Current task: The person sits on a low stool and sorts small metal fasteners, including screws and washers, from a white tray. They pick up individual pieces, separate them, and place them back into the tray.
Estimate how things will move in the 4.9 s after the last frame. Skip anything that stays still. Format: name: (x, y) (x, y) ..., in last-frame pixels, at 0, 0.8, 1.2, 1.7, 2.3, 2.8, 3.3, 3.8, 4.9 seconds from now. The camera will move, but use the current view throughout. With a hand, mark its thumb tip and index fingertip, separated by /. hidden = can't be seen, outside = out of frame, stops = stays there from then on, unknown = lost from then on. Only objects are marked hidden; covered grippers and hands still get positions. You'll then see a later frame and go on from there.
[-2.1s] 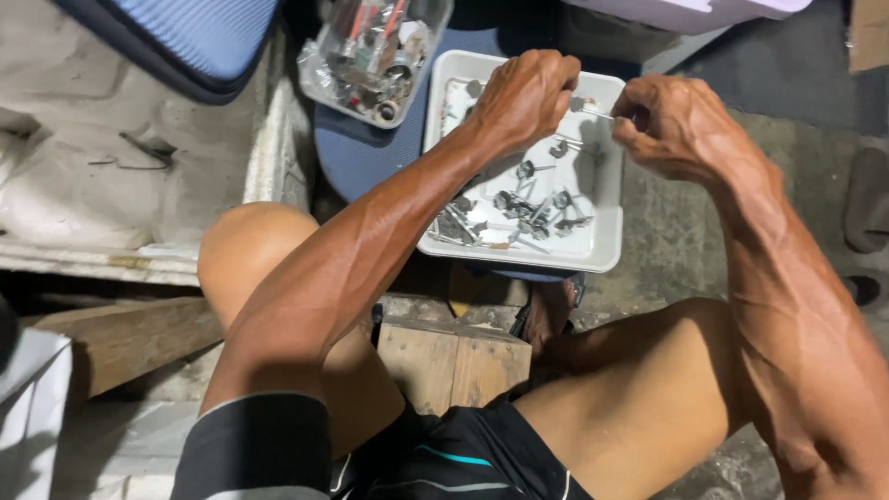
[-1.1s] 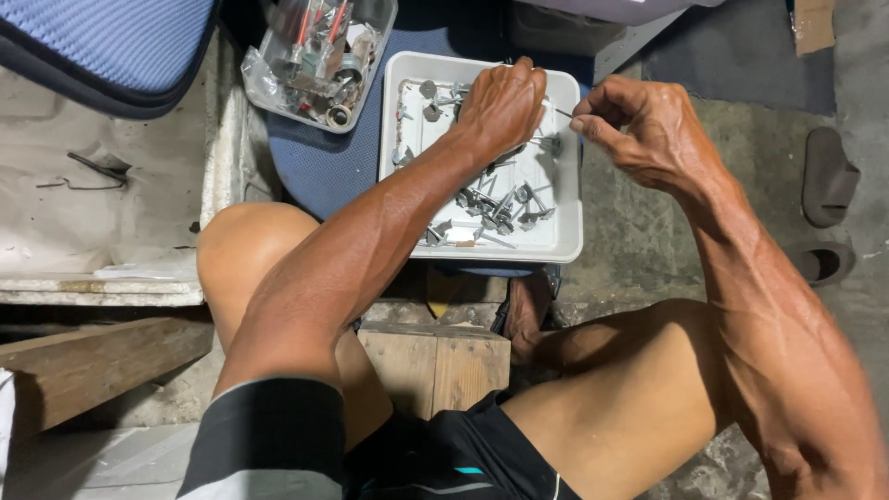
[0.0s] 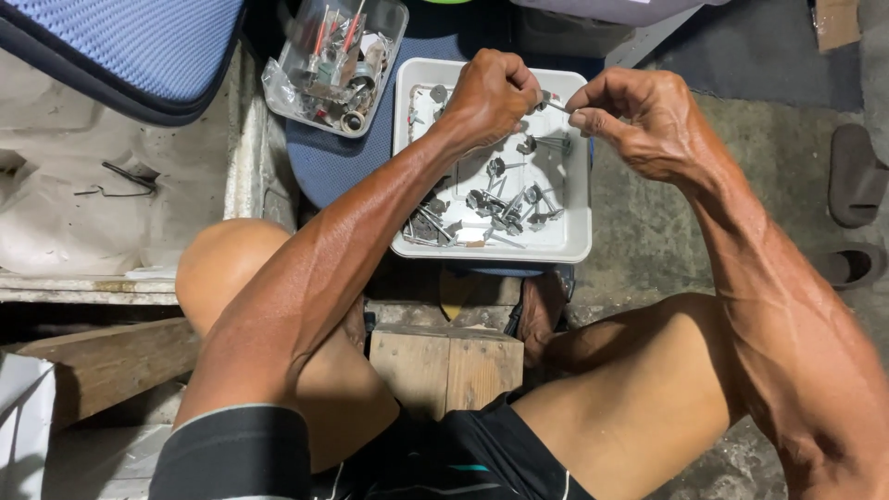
silver roofing nail: hidden hidden hidden hidden (548, 111) (531, 104) (536, 114) (536, 148) hidden
left hand: (543, 92)/(535, 104) (541, 88)/(546, 102) (546, 86)/(547, 88) (448, 94)/(469, 110) (474, 82)/(480, 87) (505, 87)/(510, 100) (508, 93)/(518, 110) (481, 81)/(494, 101) (509, 96)/(514, 109)
right hand: (571, 115)/(573, 115) (564, 123)/(559, 93) (563, 129)/(569, 134) (579, 149)/(564, 130) (571, 123)/(568, 123) (542, 121)/(542, 114) (539, 126)/(545, 109) (552, 143)/(550, 131) (555, 127)/(554, 130)

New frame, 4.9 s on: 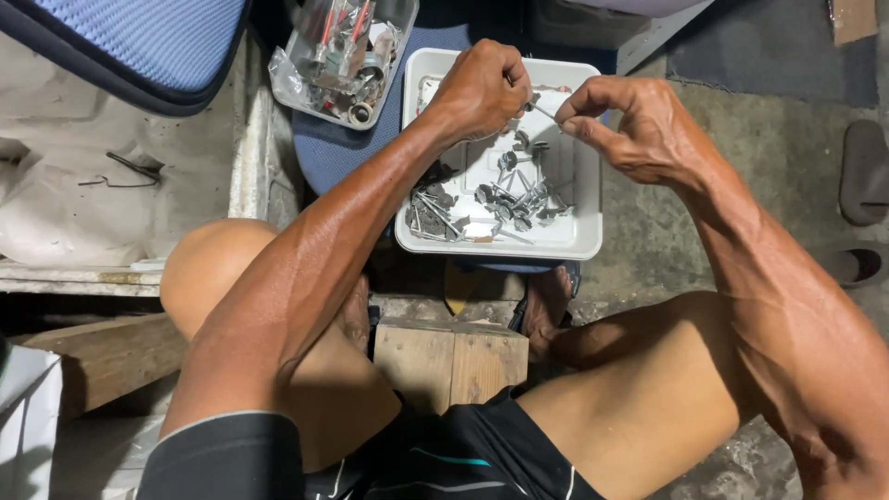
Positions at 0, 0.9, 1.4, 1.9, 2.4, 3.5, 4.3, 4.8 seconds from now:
silver roofing nail: (546, 114) (540, 153) hidden hidden hidden hidden hidden hidden
silver roofing nail: hidden hidden hidden (511, 102) hidden (528, 71) (542, 99) hidden
left hand: (519, 88)/(524, 101) (450, 70)/(471, 89) (436, 93)/(463, 101) (442, 69)/(456, 72) (462, 56)/(466, 53) (502, 83)/(502, 86) (502, 67)/(506, 71) (479, 112)/(494, 131)
right hand: (566, 121)/(564, 124) (575, 136)/(588, 134) (551, 155)/(554, 148) (539, 102)/(507, 76) (509, 117)/(494, 111) (538, 64)/(540, 53) (559, 107)/(550, 102) (539, 119)/(543, 110)

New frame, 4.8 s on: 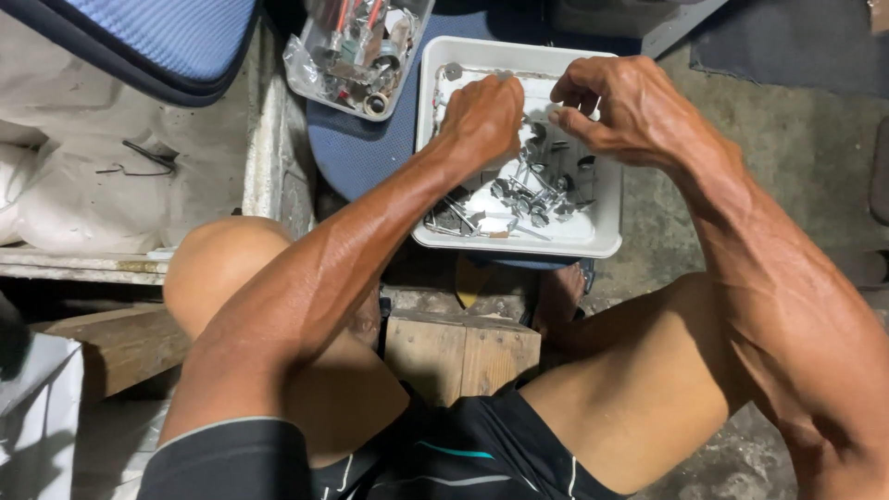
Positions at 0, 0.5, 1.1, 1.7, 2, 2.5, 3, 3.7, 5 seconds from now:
silver roofing nail: hidden (547, 101) (592, 68) (569, 79) (572, 80) (569, 106) hidden hidden hidden
left hand: (495, 105)/(510, 125) (514, 97)/(518, 106) (484, 61)/(504, 86) (538, 75)/(543, 76) (557, 78)/(558, 76) (466, 49)/(493, 64) (442, 98)/(459, 87) (475, 93)/(481, 104) (543, 84)/(534, 87)
right hand: (558, 114)/(562, 104) (554, 105)/(555, 92) (592, 76)/(597, 79) (581, 82)/(575, 83) (570, 91)/(575, 72) (578, 92)/(598, 80) (504, 151)/(483, 124) (559, 132)/(560, 115) (561, 103)/(565, 91)

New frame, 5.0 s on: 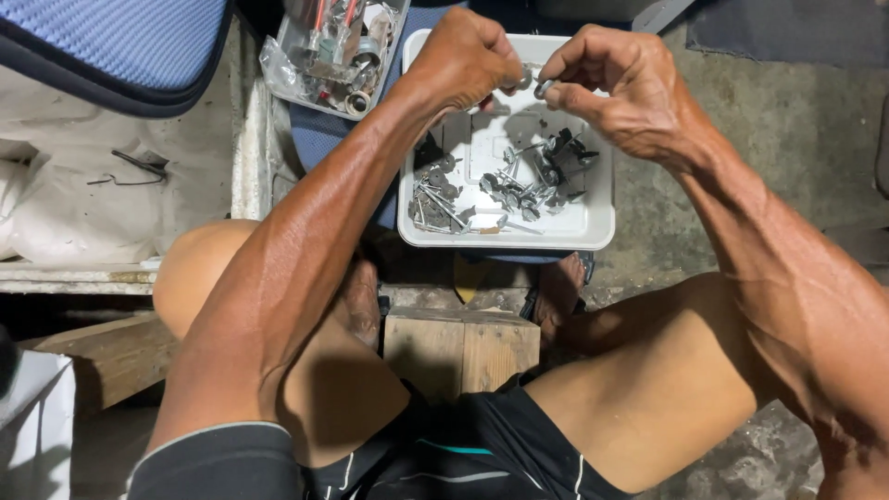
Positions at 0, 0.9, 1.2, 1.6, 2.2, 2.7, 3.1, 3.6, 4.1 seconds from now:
silver roofing nail: (542, 87) (547, 83) (553, 72) hidden hidden hidden hidden hidden hidden
gray round washer: (524, 78) (541, 84) (549, 75) hidden hidden hidden hidden hidden hidden
left hand: (527, 75)/(517, 78) (543, 88)/(536, 86) (494, 68)/(503, 72) (426, 132)/(427, 136) (463, 137)/(464, 155) (454, 140)/(459, 157) (439, 183)/(435, 147) (449, 142)/(451, 141) (500, 134)/(497, 130)
right hand: (545, 94)/(547, 82) (543, 97)/(555, 64) (566, 70)/(591, 39) (520, 205)/(542, 215) (560, 129)/(550, 109) (558, 128)/(548, 115) (559, 130)/(550, 120) (552, 133)/(546, 122) (531, 102)/(542, 87)

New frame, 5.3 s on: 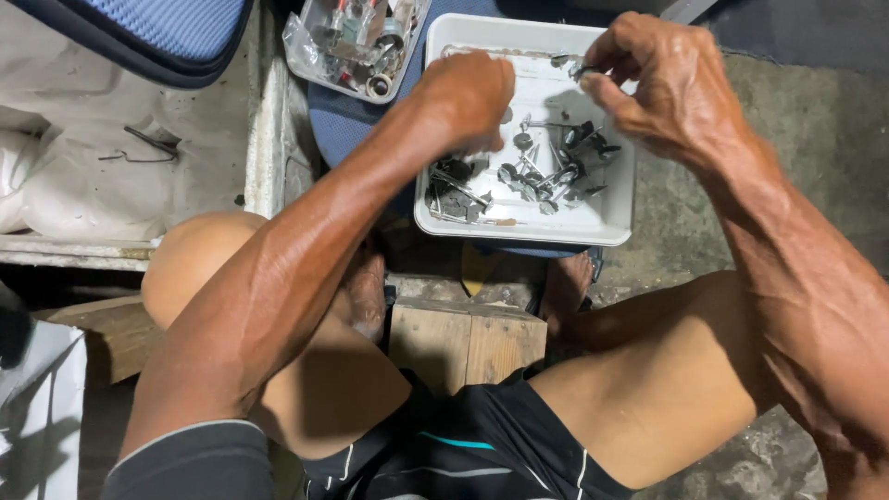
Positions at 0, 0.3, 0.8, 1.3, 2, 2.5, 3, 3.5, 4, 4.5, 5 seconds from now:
silver roofing nail: (583, 74) (573, 116) hidden hidden hidden hidden hidden hidden hidden hidden hidden
silver roofing nail: hidden hidden hidden (607, 95) (609, 54) (618, 41) hidden hidden hidden hidden hidden
left hand: (495, 152)/(492, 128) (454, 133)/(481, 132) (455, 141)/(475, 141) (455, 149)/(468, 158) (476, 81)/(501, 104) (606, 79)/(594, 95) (592, 70)/(572, 83) (619, 110)/(619, 112) (523, 111)/(547, 90) (468, 93)/(456, 94) (484, 119)/(478, 99)
right hand: (591, 75)/(597, 74) (592, 126)/(585, 109) (622, 168)/(585, 150) (620, 122)/(620, 126) (621, 73)/(612, 40) (619, 46)/(628, 32) (593, 79)/(609, 77) (636, 103)/(666, 96) (603, 148)/(595, 162) (559, 124)/(554, 126) (536, 174)/(516, 160)

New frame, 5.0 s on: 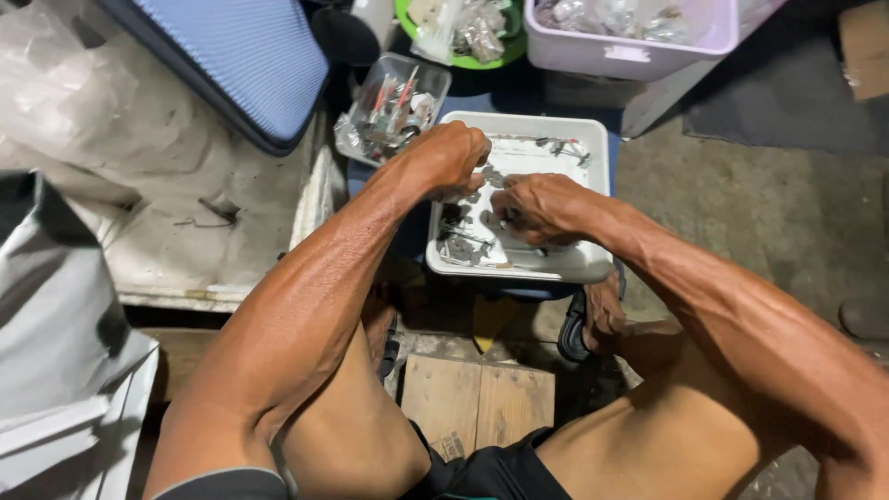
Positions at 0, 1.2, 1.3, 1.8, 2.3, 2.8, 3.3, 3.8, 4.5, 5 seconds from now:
silver roofing nail: hidden (544, 127) (546, 132) (542, 131) (527, 140) (536, 185) hidden hidden hidden hidden
silver roofing nail: hidden hidden hidden hidden hidden hidden (533, 189) (569, 138) (542, 153) hidden
left hand: (475, 183)/(470, 169) (542, 140)/(535, 154) (546, 139)/(539, 151) (526, 138)/(522, 150) (541, 153)/(529, 148) (500, 186)/(492, 167) (528, 197)/(519, 187) (560, 136)/(555, 135) (541, 149)/(530, 147) (496, 176)/(488, 172)
right hand: (519, 224)/(503, 215) (548, 104)/(552, 109) (558, 107)/(558, 111) (548, 120)/(559, 123) (540, 137)/(549, 138) (560, 189)/(564, 190) (556, 204)/(559, 211) (582, 142)/(594, 159) (542, 156)/(553, 150) (603, 209)/(591, 196)

